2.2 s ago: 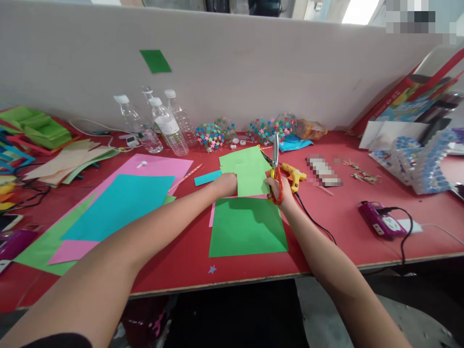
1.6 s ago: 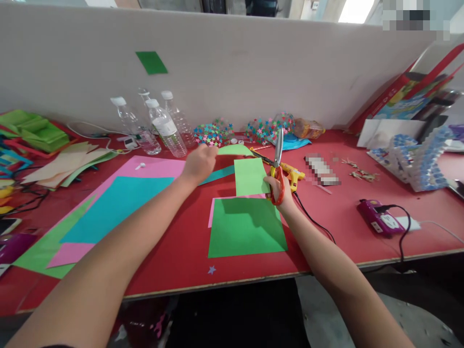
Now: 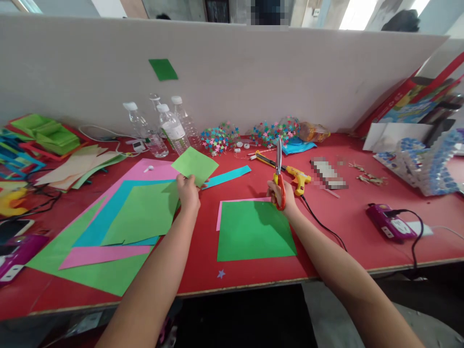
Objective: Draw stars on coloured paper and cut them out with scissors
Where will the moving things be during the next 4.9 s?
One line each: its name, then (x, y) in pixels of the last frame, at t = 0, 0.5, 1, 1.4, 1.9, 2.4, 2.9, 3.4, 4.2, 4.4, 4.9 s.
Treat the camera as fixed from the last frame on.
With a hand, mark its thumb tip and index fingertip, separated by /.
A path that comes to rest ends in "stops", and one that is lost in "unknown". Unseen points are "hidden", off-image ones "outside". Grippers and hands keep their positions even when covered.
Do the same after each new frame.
red and yellow scissors: (279, 176) (279, 177) (281, 175) (280, 176) (274, 178) (255, 187) (255, 185) (279, 173) (264, 193) (261, 193) (256, 195)
small light green paper square: (195, 166) (223, 170) (216, 153) (238, 181) stops
dark green paper sheet: (255, 230) (255, 230) (255, 230) (255, 230) (255, 230) (256, 230) (252, 223) (239, 180) (209, 140) (213, 139) (224, 142)
left hand: (197, 170)/(196, 169) (214, 170)/(212, 168) (212, 151)/(209, 149) (238, 195)/(233, 185) (235, 223)/(235, 201) (233, 223)/(234, 204) (237, 205)/(238, 202) (226, 184)/(225, 181) (210, 167)/(207, 170) (213, 167)/(209, 172) (219, 169)/(218, 171)
right hand: (268, 182)/(271, 189) (268, 183)/(271, 190) (270, 183)/(272, 188) (269, 184)/(271, 189) (267, 187)/(268, 191) (257, 197)/(259, 195) (258, 196)/(258, 190) (276, 184)/(279, 181) (255, 198)/(268, 201) (253, 200)/(267, 203) (249, 201)/(260, 209)

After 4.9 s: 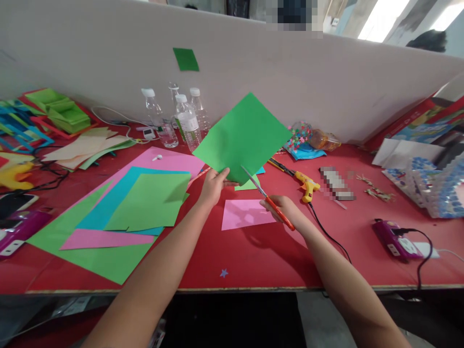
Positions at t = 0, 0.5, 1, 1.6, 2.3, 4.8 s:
red and yellow scissors: (265, 196) (262, 196) (263, 194) (258, 197) (262, 196) (276, 184)
dark green paper sheet: (243, 139) (256, 150) (262, 164) (251, 177) (263, 179) (173, 175)
left hand: (233, 166)/(229, 168) (241, 174)/(240, 177) (248, 183)/(247, 185) (241, 175)/(241, 178) (249, 183)/(244, 188) (195, 161)/(192, 160)
right hand: (258, 202)/(267, 211) (255, 202)/(265, 212) (255, 199)/(263, 211) (252, 201)/(261, 215) (255, 199)/(263, 215) (270, 199)/(277, 204)

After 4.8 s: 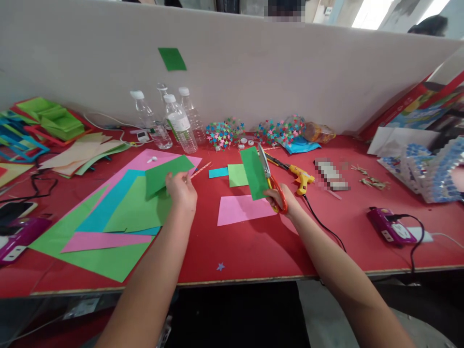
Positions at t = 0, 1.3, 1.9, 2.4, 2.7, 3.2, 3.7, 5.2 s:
red and yellow scissors: (269, 178) (270, 183) (261, 188) (259, 193) (255, 194) (255, 195) (260, 188) (287, 169)
dark green paper sheet: (167, 175) (143, 179) stops
dark green paper strip: (254, 173) (248, 183) stops
pink paper with drawn stars: (245, 209) (247, 208) (218, 155) (231, 166) (235, 171) (233, 183) (238, 204) (268, 178)
small plain pink paper square: hidden hidden hidden hidden hidden hidden (253, 182) (174, 183)
left hand: (188, 160)/(186, 160) (230, 213)/(230, 198) (209, 168)/(201, 167) (219, 174)/(209, 170) (221, 178)/(213, 173) (227, 184)/(221, 178) (238, 195)/(234, 190) (171, 189)/(177, 184)
right hand: (264, 193)/(271, 197) (265, 187)/(272, 191) (253, 198)/(264, 199) (253, 199)/(267, 206) (248, 203)/(259, 208) (248, 200)/(262, 208) (251, 197)/(261, 202) (276, 179)/(284, 181)

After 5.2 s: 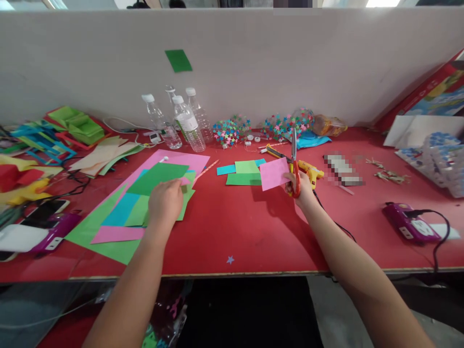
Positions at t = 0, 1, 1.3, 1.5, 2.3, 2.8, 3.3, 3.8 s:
red and yellow scissors: (294, 164) (305, 163) (305, 163) (305, 163) (293, 164) (285, 168) (289, 167) (284, 169)
small light green paper square: (247, 167) (252, 167) (251, 171) (254, 170) (260, 238) stops
dark green paper strip: (244, 180) (251, 179) (248, 182) (248, 183) (261, 223) stops
pink paper with drawn stars: (275, 174) (282, 167) (283, 166) (283, 166) (269, 171) (261, 181) (264, 175) (256, 175)
small plain pink paper square: (184, 181) (161, 186) stops
blue paper strip: (227, 169) (257, 158) (261, 166) (263, 165) (233, 221) stops
left hand: (181, 187)/(187, 182) (245, 168)/(243, 162) (248, 171)/(246, 166) (250, 173)/(250, 167) (263, 183)/(264, 183) (255, 189)/(254, 189) (251, 177)/(250, 187) (260, 184)/(262, 192)
right hand: (283, 175)/(291, 177) (290, 169)/(297, 173) unknown

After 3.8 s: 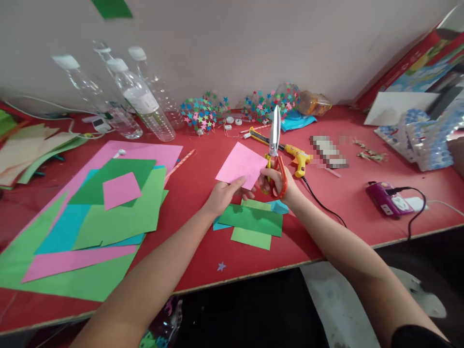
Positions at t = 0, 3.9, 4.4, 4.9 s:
red and yellow scissors: (274, 157) (237, 175) (233, 168) (264, 160)
pink paper with drawn stars: (241, 166) (224, 169) (223, 164) (236, 176)
left hand: (248, 177)/(250, 185) (229, 170)/(231, 169) (227, 167)/(230, 168) (244, 179)/(246, 186)
right hand: (260, 169)/(263, 178) (283, 257)/(286, 264) (248, 181)/(244, 172) (256, 171)/(261, 171)

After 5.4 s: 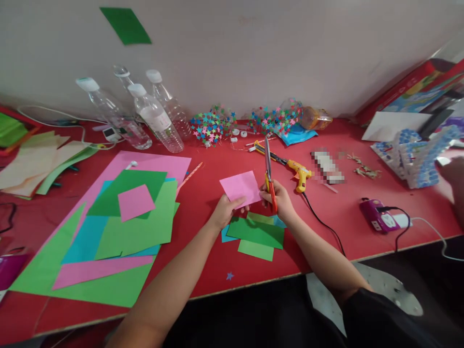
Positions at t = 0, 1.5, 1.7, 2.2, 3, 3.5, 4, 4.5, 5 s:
red and yellow scissors: (269, 179) (266, 186) (262, 191) (254, 205) (250, 206) (248, 207) (249, 207) (249, 207) (253, 203)
pink paper with drawn stars: (241, 189) (225, 178) (211, 171) (198, 175) (199, 178) (198, 178) (198, 179) (200, 179) (204, 174)
left hand: (246, 194)/(249, 196) (239, 187)/(242, 190) (227, 176)/(231, 186) (219, 179)/(228, 192) (221, 182)/(229, 194) (221, 181)/(228, 196) (221, 181)/(229, 195) (221, 181)/(229, 194) (207, 181)/(216, 183)
right hand: (259, 192)/(265, 190) (258, 192)/(265, 195) (255, 199)/(263, 201) (248, 213)/(262, 219) (245, 212)/(258, 220) (243, 213)/(257, 221) (243, 213)/(257, 221) (243, 213)/(257, 220) (248, 209)/(260, 217)

